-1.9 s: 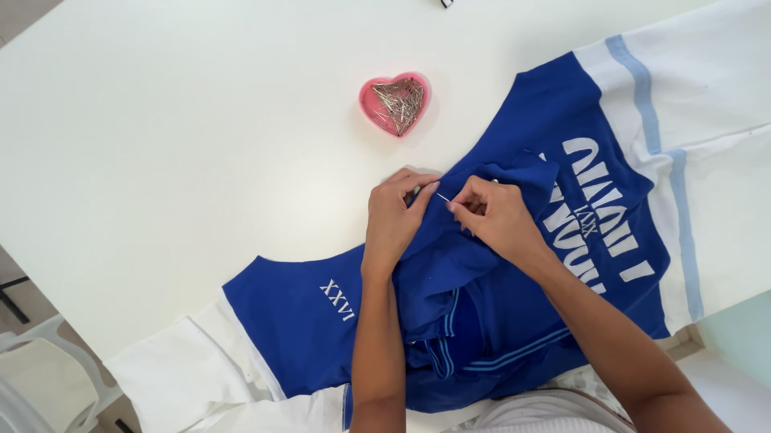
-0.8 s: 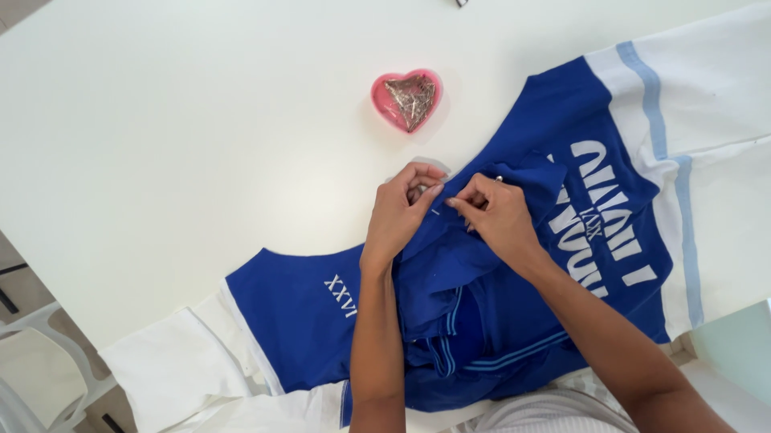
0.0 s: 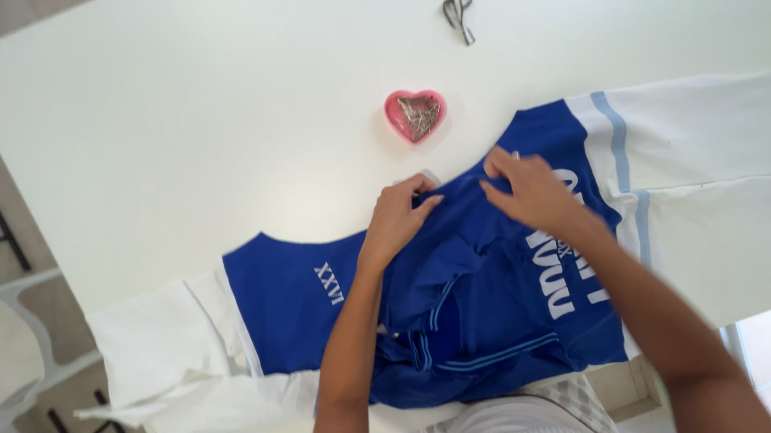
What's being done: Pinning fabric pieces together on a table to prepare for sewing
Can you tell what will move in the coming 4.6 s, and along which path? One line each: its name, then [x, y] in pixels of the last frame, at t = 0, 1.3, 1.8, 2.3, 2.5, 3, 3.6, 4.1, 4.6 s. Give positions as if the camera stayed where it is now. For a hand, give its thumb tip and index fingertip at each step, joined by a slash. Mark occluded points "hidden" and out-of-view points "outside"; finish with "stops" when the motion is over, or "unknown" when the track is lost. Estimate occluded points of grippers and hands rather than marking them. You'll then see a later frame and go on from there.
blue and white jersey with sleeve piece: [452, 271] [474, 259] [478, 256] [475, 251] [474, 259] [467, 268] [470, 266] [478, 266] [484, 264]
silver straight pin: hidden hidden hidden hidden hidden hidden [512, 131] [521, 138] [547, 128]
left hand: [441, 198]/[437, 192] [450, 191]/[452, 185] [471, 191]/[455, 180] [462, 181]/[463, 177] stops
right hand: [481, 188]/[493, 178] [476, 182]/[472, 169] [474, 180]/[471, 170] [474, 166]/[475, 154] [432, 120]/[432, 106] [420, 117]/[422, 112] [518, 133]/[522, 128] [529, 140]/[529, 135] [550, 128]/[558, 126]

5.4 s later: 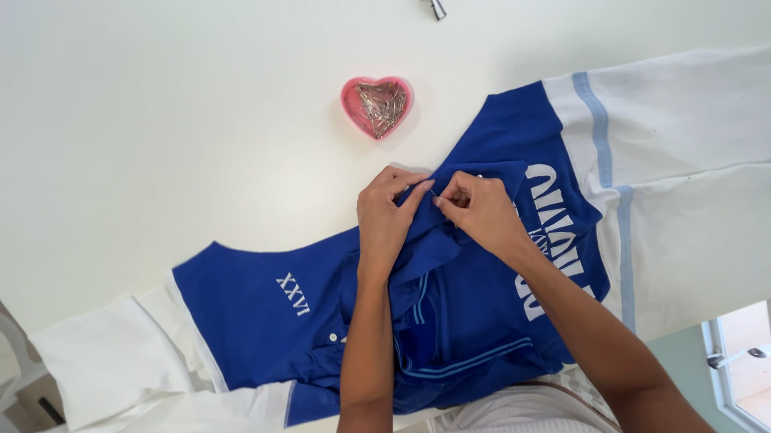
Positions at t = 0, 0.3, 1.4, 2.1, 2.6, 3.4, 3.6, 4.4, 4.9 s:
blue and white jersey with sleeve piece: [446, 277] [445, 278] [456, 273] [467, 280] [468, 271] [456, 251] [454, 249] [449, 256] [442, 264]
left hand: [431, 181]/[432, 175] [432, 186]/[434, 179] [443, 268]/[423, 255] [427, 351]/[426, 338] [453, 180]/[422, 186] [447, 186]/[434, 175] [447, 182]/[433, 175] [430, 180]/[431, 173] [427, 184]/[427, 176]
right hand: [438, 204]/[443, 205] [436, 200]/[440, 201] [530, 189]/[539, 172] [481, 146]/[498, 135] [486, 155]/[497, 138] [445, 176]/[447, 162] [443, 173]/[447, 159] [432, 169]/[432, 151] [378, 119]/[378, 104]

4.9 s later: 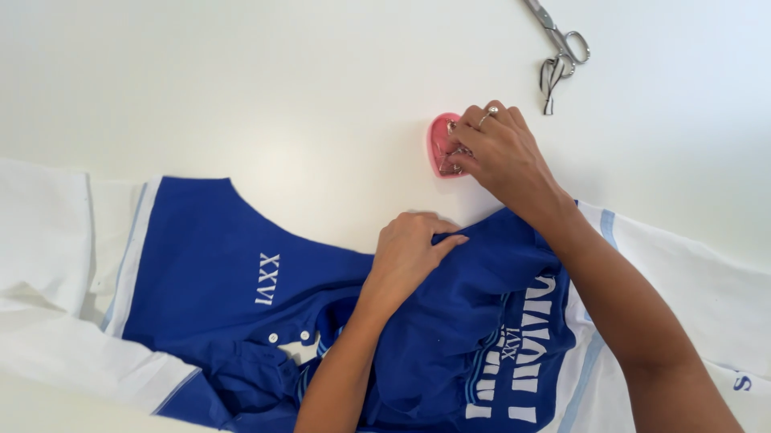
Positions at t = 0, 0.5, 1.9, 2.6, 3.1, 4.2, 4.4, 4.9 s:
blue and white jersey with sleeve piece: [434, 319] [431, 323] [462, 334] [460, 337] [458, 336] [476, 327] [476, 320] [469, 318]
silver straight pin: hidden [453, 156] [470, 249] [467, 245] [463, 247] [484, 247] stops
left hand: [461, 239]/[461, 232] [461, 242]/[462, 232] [476, 236]/[480, 231] [476, 238]/[480, 233] [473, 231]/[473, 218] [506, 195]/[486, 223] [516, 212]/[490, 238] [506, 228]/[493, 231]
right hand: [446, 160]/[456, 149] [460, 161]/[465, 151] [473, 258]/[476, 261] [467, 251]/[468, 258] [465, 251]/[468, 255] [517, 217]/[527, 212] stops

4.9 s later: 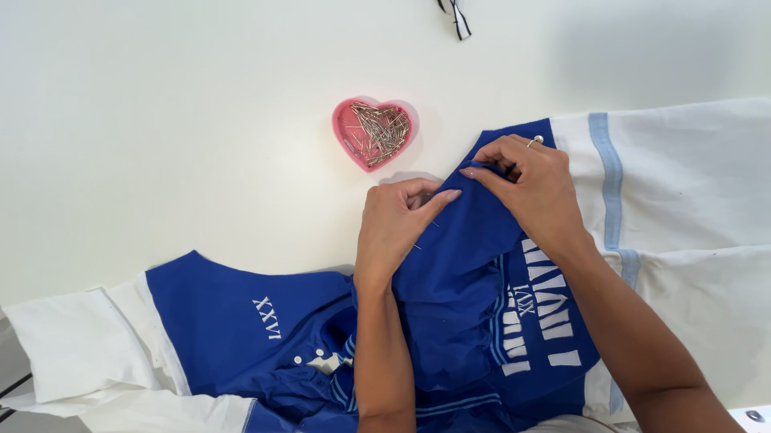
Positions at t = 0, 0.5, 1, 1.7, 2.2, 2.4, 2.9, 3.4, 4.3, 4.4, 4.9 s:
blue and white jersey with sleeve piece: [443, 303] [439, 306] [430, 313] [436, 316] [444, 315] [445, 311] [446, 311] [446, 310] [454, 311] stops
silver straight pin: hidden hidden hidden [465, 158] [508, 181] [451, 208] [459, 201] [455, 206] hidden hidden hidden
left hand: [456, 192]/[449, 197] [452, 191]/[450, 190] [448, 196]/[447, 192] [450, 196]/[450, 191] [456, 198]/[452, 190] [457, 194]/[455, 187] [458, 190]/[454, 185] [460, 193]/[459, 186] [458, 184]/[463, 146] [467, 183]/[467, 143] [476, 173]/[470, 145]
right hand: [470, 170]/[475, 164] [404, 133]/[415, 127] [382, 137]/[388, 130] [473, 158]/[478, 136] [514, 182]/[515, 186] [457, 214]/[461, 213] [464, 214]/[466, 216] [462, 212]/[462, 212] [480, 180]/[487, 159] [484, 176]/[489, 165] [480, 166]/[483, 133]

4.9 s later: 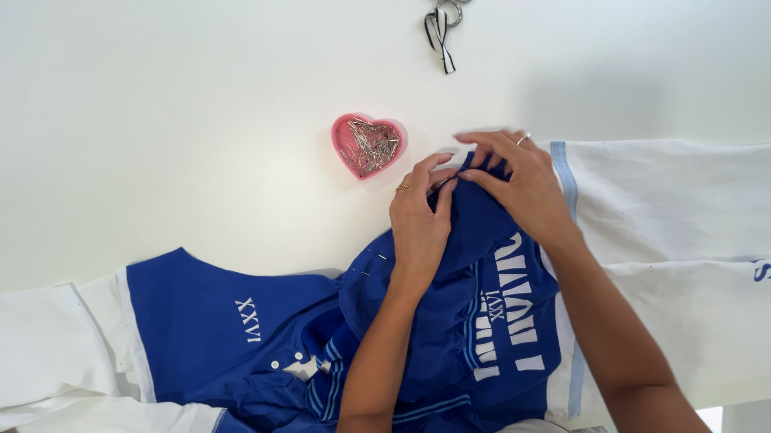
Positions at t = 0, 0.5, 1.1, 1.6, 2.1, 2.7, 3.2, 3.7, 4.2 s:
blue and white jersey with sleeve piece: [434, 303] [434, 302] [435, 300] [433, 300] [443, 303] [428, 308] [419, 316] [421, 313] [427, 307]
left hand: [455, 181]/[452, 156] [469, 180]/[467, 165] [470, 169]/[470, 162] [469, 170]/[468, 161] [468, 168]/[470, 162] [442, 176]/[438, 172] stops
right hand: [460, 175]/[463, 146] [463, 174]/[469, 166] [475, 164]/[471, 143] [478, 159]/[479, 157] [521, 189]/[521, 192] [383, 146]/[386, 144] [379, 153]/[374, 146] [371, 149]/[363, 136] [362, 148]/[362, 143]

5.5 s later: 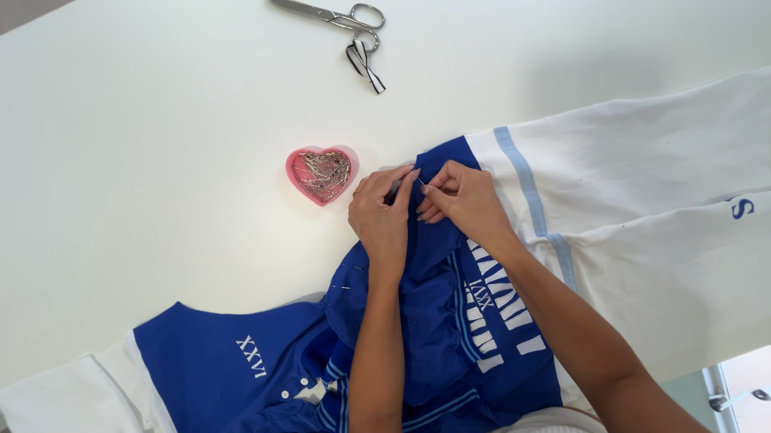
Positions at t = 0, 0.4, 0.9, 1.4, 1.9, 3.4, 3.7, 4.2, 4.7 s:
blue and white jersey with sleeve piece: [428, 307] [437, 306] [434, 299] [433, 301] [429, 305] [397, 350] [393, 352] [394, 341] [416, 318]
left hand: [416, 169]/[413, 163] [422, 169]/[419, 166] [417, 170]/[414, 167] [412, 171]/[410, 166] [412, 175]/[410, 155] [351, 311]/[350, 312] [327, 308]/[327, 311] [334, 287]/[323, 285] [416, 184]/[409, 177]
right hand: [420, 192]/[424, 195] [420, 188]/[426, 188] [420, 186]/[426, 188] [420, 187]/[427, 189] [426, 176]/[431, 164] [448, 204]/[447, 202] [441, 188]/[442, 188] [425, 172]/[421, 160] [430, 155]/[429, 141]

